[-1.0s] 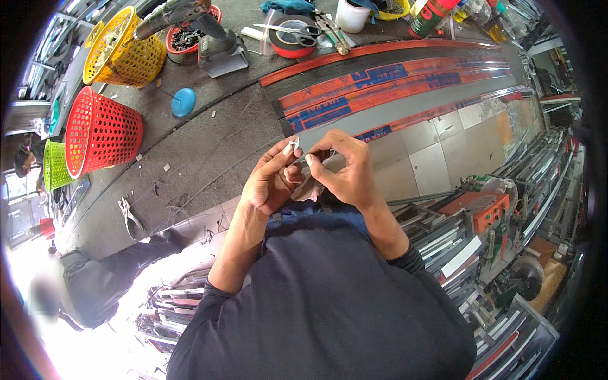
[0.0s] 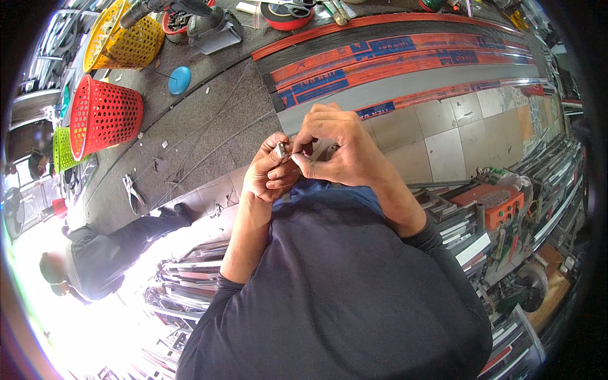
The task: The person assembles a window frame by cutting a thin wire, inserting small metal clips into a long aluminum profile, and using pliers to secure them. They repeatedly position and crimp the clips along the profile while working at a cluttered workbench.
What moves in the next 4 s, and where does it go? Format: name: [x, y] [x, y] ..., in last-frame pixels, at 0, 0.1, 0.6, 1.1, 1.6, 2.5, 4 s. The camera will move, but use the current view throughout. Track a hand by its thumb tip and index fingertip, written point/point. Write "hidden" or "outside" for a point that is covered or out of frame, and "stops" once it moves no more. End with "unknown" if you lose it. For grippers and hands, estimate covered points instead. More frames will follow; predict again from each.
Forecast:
small metal clip: [281, 150] [282, 149] [295, 142] [303, 115] [306, 99] [301, 81] [336, 90]
thin wire: [290, 157] [291, 156] [301, 146] [284, 120] [299, 112] hidden [330, 117]
left hand: [275, 149]/[280, 138] [276, 149]/[282, 138] [286, 141]/[294, 135] [291, 125]/[292, 112] [301, 110]/[300, 107] [303, 92]/[295, 82] [332, 89]/[335, 91]
right hand: [299, 161]/[304, 151] [300, 161]/[304, 150] [305, 149]/[309, 141] [309, 123]/[310, 124] [312, 104]/[316, 106] [308, 87]/[308, 78] [342, 91]/[335, 87]

